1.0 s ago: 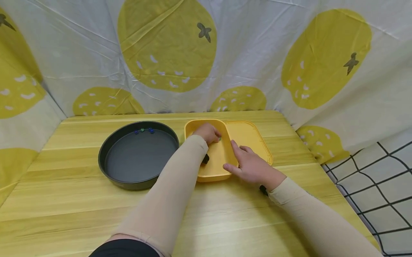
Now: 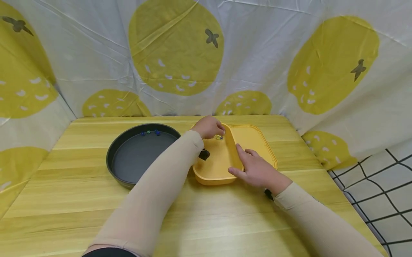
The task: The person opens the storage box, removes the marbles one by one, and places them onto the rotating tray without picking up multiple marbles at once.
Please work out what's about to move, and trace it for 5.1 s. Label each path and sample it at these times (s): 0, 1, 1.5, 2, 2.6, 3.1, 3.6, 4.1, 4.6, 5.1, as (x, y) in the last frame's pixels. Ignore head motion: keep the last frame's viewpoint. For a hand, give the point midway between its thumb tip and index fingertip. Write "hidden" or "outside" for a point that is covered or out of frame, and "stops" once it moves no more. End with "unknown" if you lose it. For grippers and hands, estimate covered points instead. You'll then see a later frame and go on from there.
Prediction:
green glass marble: hidden (146, 140) (160, 140) stops
blue glass marble: (221, 138) (221, 138) (221, 138) (221, 138) (221, 138) hidden hidden hidden hidden (211, 117)
left hand: (229, 133) (152, 139) (176, 126) (219, 123) (229, 130) (226, 137) (228, 140) (229, 143) (230, 139) (215, 118)

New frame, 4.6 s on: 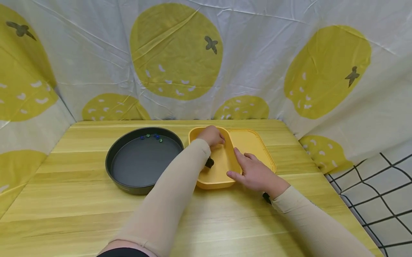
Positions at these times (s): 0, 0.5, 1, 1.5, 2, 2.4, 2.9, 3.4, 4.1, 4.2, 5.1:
blue glass marble: hidden (210, 119) (158, 124) (147, 134) hidden hidden hidden hidden hidden hidden hidden
left hand: (229, 142) (214, 121) (163, 124) (152, 131) (164, 125) (191, 122) (215, 125) (223, 132) (224, 138) (223, 138) (223, 143)

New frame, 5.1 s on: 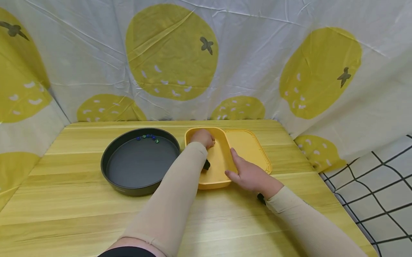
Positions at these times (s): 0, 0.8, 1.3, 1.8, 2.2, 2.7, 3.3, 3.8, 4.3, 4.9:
green glass marble: hidden hidden hidden hidden (146, 141) (139, 148) (154, 142) stops
left hand: (219, 143) (223, 145) (224, 141) (202, 125) (153, 140) (145, 147) (176, 130) (210, 129) (218, 142) (215, 142)

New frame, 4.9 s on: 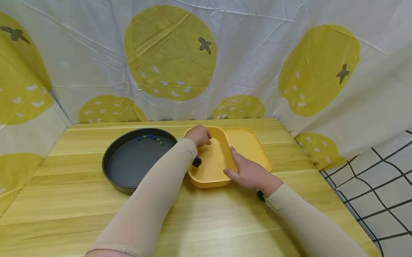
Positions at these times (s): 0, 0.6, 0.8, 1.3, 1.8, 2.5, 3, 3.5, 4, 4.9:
left hand: (216, 142) (218, 140) (218, 140) (215, 140) (212, 138) (208, 140) (212, 144) (221, 147) (223, 145) (217, 129)

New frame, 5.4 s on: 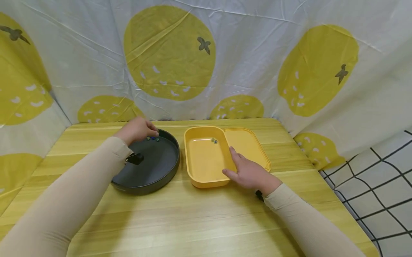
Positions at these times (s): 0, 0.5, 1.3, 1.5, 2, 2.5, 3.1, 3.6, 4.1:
yellow glass marble: (156, 133) (143, 150) (153, 147) (156, 146) (164, 144) stops
left hand: (162, 135) (147, 146) (209, 129) (213, 133) (212, 141) (211, 145) (220, 143) stops

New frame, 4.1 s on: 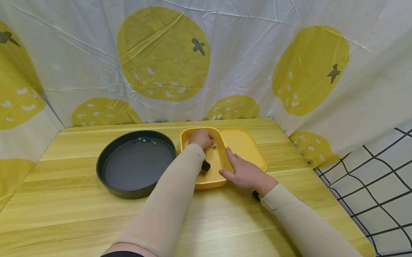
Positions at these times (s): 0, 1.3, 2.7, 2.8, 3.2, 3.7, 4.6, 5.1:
green glass marble: (213, 140) (158, 135) (135, 143) (135, 143) (135, 143) (135, 143) (135, 143) hidden
dark blue glass marble: (214, 147) (214, 147) (214, 147) hidden hidden hidden (215, 139) (162, 122)
left hand: (218, 141) (164, 135) (209, 138) (209, 141) (214, 148) (220, 147) (221, 140) (170, 123)

